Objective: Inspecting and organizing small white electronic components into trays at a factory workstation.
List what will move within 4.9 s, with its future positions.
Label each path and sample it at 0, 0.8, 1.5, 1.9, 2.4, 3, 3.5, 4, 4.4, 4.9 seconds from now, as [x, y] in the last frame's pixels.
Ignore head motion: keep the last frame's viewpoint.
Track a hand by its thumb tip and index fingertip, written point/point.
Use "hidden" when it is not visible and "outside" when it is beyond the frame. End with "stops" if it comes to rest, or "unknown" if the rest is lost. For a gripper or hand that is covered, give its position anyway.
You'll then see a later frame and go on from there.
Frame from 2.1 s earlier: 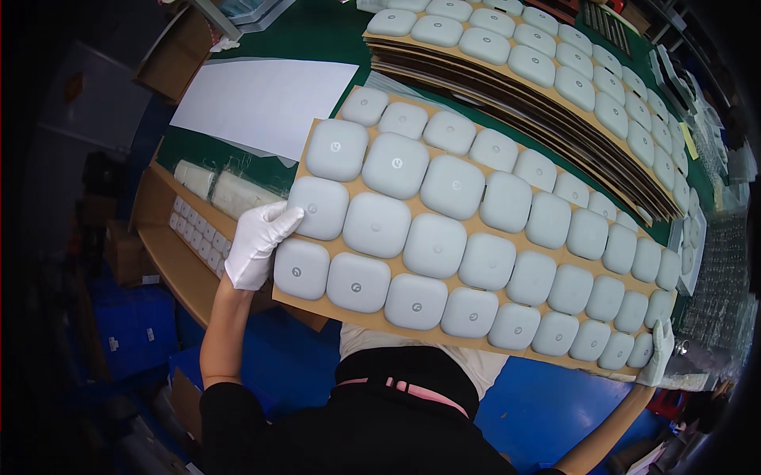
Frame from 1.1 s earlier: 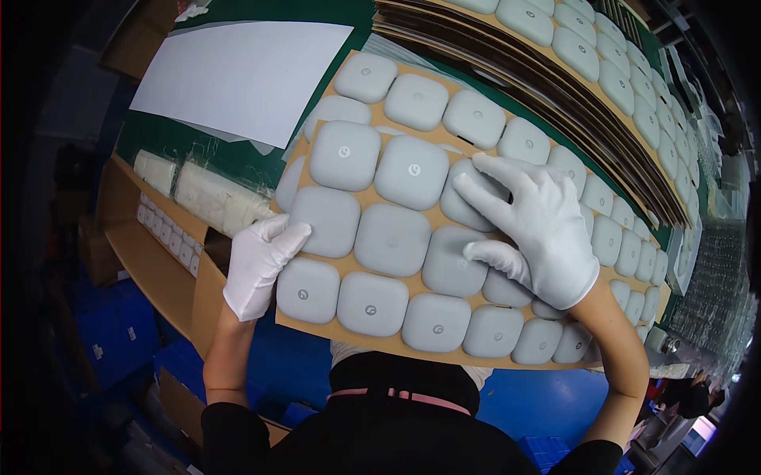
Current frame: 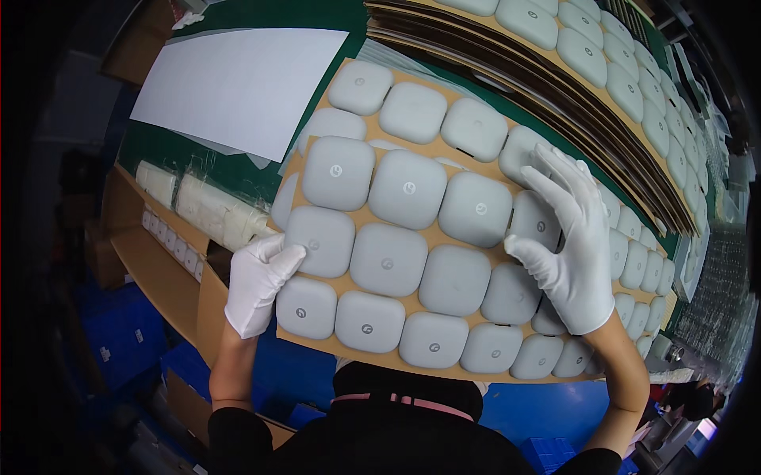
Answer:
cardboard tray of white covers: [554, 305] [534, 277] [549, 294] [552, 300] [570, 314] [592, 282] [591, 263] [606, 235] [611, 269] [611, 269]
left hand: [298, 250]/[302, 241] [286, 229]/[299, 220] [275, 225]/[284, 212] [272, 221]/[281, 206] [264, 215]/[274, 196] [277, 75]/[287, 50] [328, 57]/[323, 46] [348, 44]/[325, 34] [301, 64]/[293, 48] [308, 369]/[312, 360]
right hand: [507, 248]/[535, 177] [675, 317]/[670, 310] [667, 298]/[654, 303] [677, 303]/[661, 300] [674, 315]/[671, 301] [689, 292]/[687, 275] [688, 285]/[685, 273] [680, 274]/[678, 267] [687, 294]/[683, 287] [553, 414]/[573, 408]

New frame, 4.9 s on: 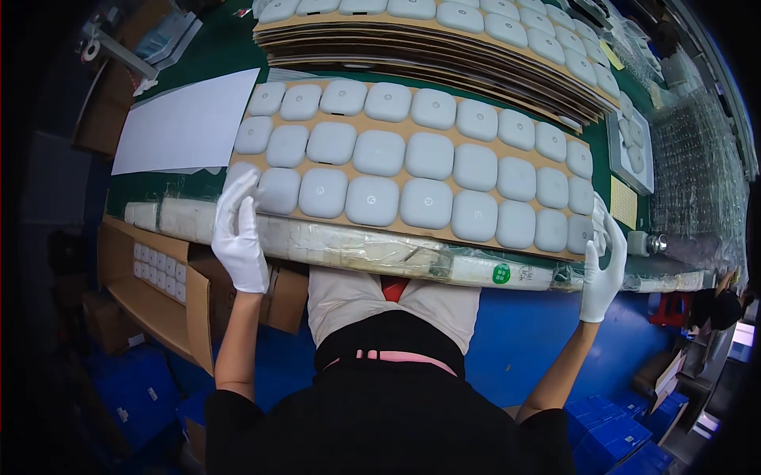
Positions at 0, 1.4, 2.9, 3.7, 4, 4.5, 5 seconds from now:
white rounded square cover: [580, 234] hidden [423, 280] [416, 290] [419, 295] [411, 277] [419, 273]
left hand: [249, 201]/[252, 179] [432, 278]/[442, 258] [415, 303]/[414, 282] [398, 289]/[413, 268] [396, 284]/[416, 262] [383, 266]/[406, 250] [365, 258]/[396, 268]
right hand: [593, 241]/[610, 216] [549, 269]/[550, 237] [401, 305]/[417, 241] [406, 340]/[432, 235] [415, 336]/[411, 262] [433, 293]/[432, 258] [475, 238]/[424, 262]

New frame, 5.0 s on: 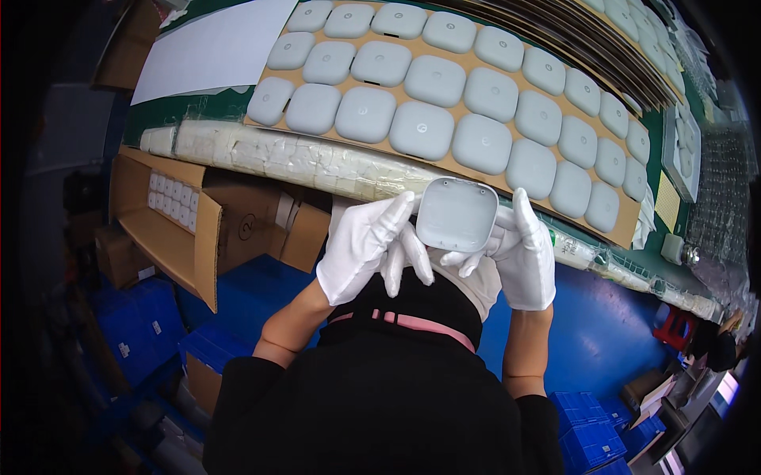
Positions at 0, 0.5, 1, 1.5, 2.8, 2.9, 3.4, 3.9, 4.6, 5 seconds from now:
white rounded square cover: [457, 215] [458, 226] [639, 234] [624, 221] [628, 215] stops
white rounded square cover: [602, 207] [602, 207] [602, 207] [602, 207] [541, 264] [523, 253] [500, 253] [501, 250] [507, 243] [503, 238]
left hand: [405, 191]/[432, 206] [442, 225]/[434, 195] [459, 237]/[469, 217] [444, 227]/[453, 212] [507, 267]/[512, 238] [510, 269]/[512, 236] [485, 274]/[493, 240] [478, 244]/[494, 240] [483, 235]/[494, 233] [482, 262]/[477, 237]
right hand: [523, 190]/[463, 204] [492, 220]/[488, 200] [636, 246]/[647, 236] [618, 247]/[629, 231] [543, 264]/[545, 261] [515, 263]/[524, 262] [480, 253]/[551, 220] [469, 292]/[559, 211] [510, 277]/[526, 223] [494, 261]/[530, 219]

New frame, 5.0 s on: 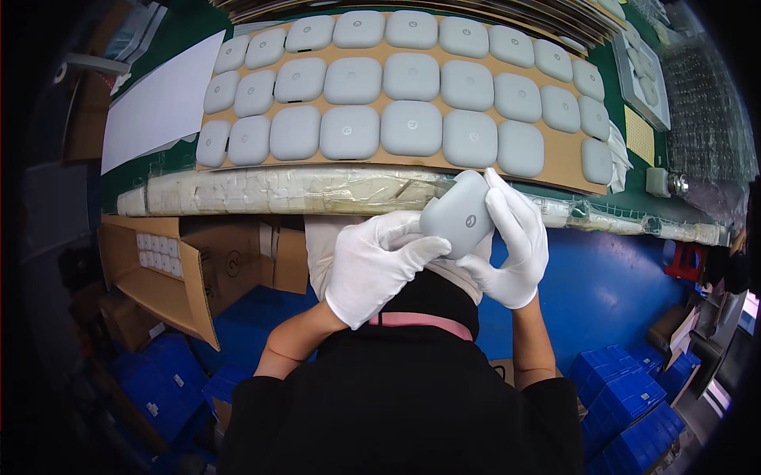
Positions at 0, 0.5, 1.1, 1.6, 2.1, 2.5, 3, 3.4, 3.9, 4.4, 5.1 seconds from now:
white rounded square cover: [457, 216] [469, 207] [452, 214] [548, 173] [559, 170] [560, 152] [563, 146] stops
white rounded square cover: [521, 150] [521, 150] [521, 150] [521, 150] [521, 150] [521, 150] [517, 144] [526, 171] [466, 221] [451, 221] [463, 224]
left hand: [441, 245]/[433, 221] [436, 241]/[417, 187] [454, 263]/[425, 164] [445, 258]/[432, 173] [433, 253]/[426, 184] [432, 253]/[430, 192] [425, 246]/[430, 197] [437, 234]/[443, 194] [453, 245]/[448, 200] [433, 226]/[439, 201] [428, 212]/[453, 200]
right hand: [456, 240]/[478, 190] [477, 217]/[479, 198] [511, 201]/[461, 189] [543, 187]/[554, 161] [557, 189]/[559, 154] [558, 173]/[561, 138] [519, 178]/[533, 130] [538, 185]/[542, 153] [484, 210]/[509, 173] [476, 221]/[507, 170] [473, 240]/[472, 205]

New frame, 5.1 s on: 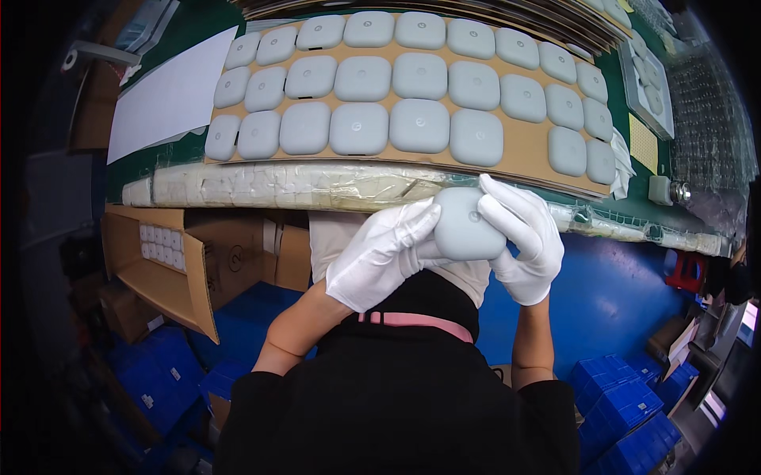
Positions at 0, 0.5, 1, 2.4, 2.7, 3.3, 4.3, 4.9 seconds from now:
white rounded square cover: [468, 223] [487, 221] [467, 223] [524, 160] [526, 144] hidden [526, 140] [526, 140]
white rounded square cover: [476, 138] [476, 138] [476, 138] [476, 138] [476, 138] [475, 138] [479, 208] [473, 212]
left hand: [434, 210]/[458, 200] [428, 229]/[432, 210] [416, 213]/[439, 199] unknown
right hand: [478, 240]/[477, 205] [502, 223]/[504, 201] [552, 185]/[482, 200] [523, 184]/[526, 138] [523, 169]/[534, 130] [472, 171]/[489, 115] [465, 222]/[504, 160] [447, 262]/[490, 163]

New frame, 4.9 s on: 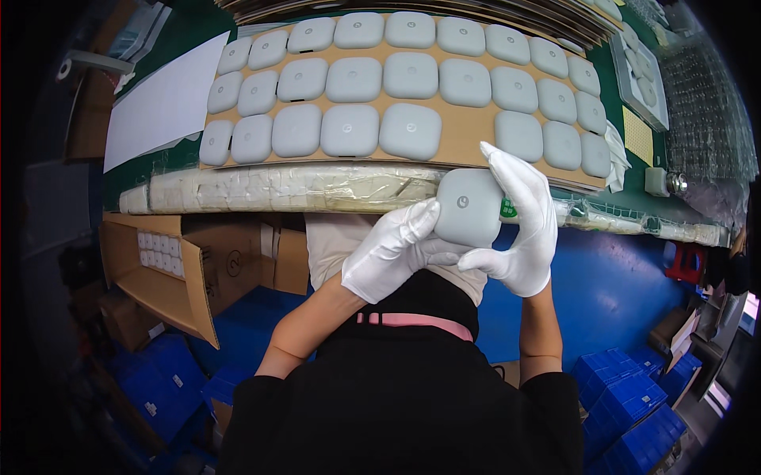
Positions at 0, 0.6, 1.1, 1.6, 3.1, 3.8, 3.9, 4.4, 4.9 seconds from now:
white rounded square cover: [468, 208] [467, 204] [471, 216] [461, 211] [463, 130] [463, 126] stops
white rounded square cover: [410, 131] [410, 131] [410, 131] [410, 131] [410, 131] [408, 138] [407, 140] [411, 171] [419, 198]
left hand: [434, 208]/[461, 200] [451, 233]/[447, 200] [431, 199]/[454, 215] [410, 194]/[443, 220] [374, 192]/[412, 221] [370, 189]/[391, 172] [374, 185]/[393, 166] [397, 191]/[399, 174] [402, 220]/[401, 191]
right hand: [443, 259]/[483, 159] [449, 254]/[479, 168] [478, 231]/[478, 192] [496, 183]/[481, 181] [479, 157]/[482, 121] [421, 159]/[421, 109] [422, 163]/[422, 112] [427, 198]/[419, 138] [422, 215]/[440, 135]

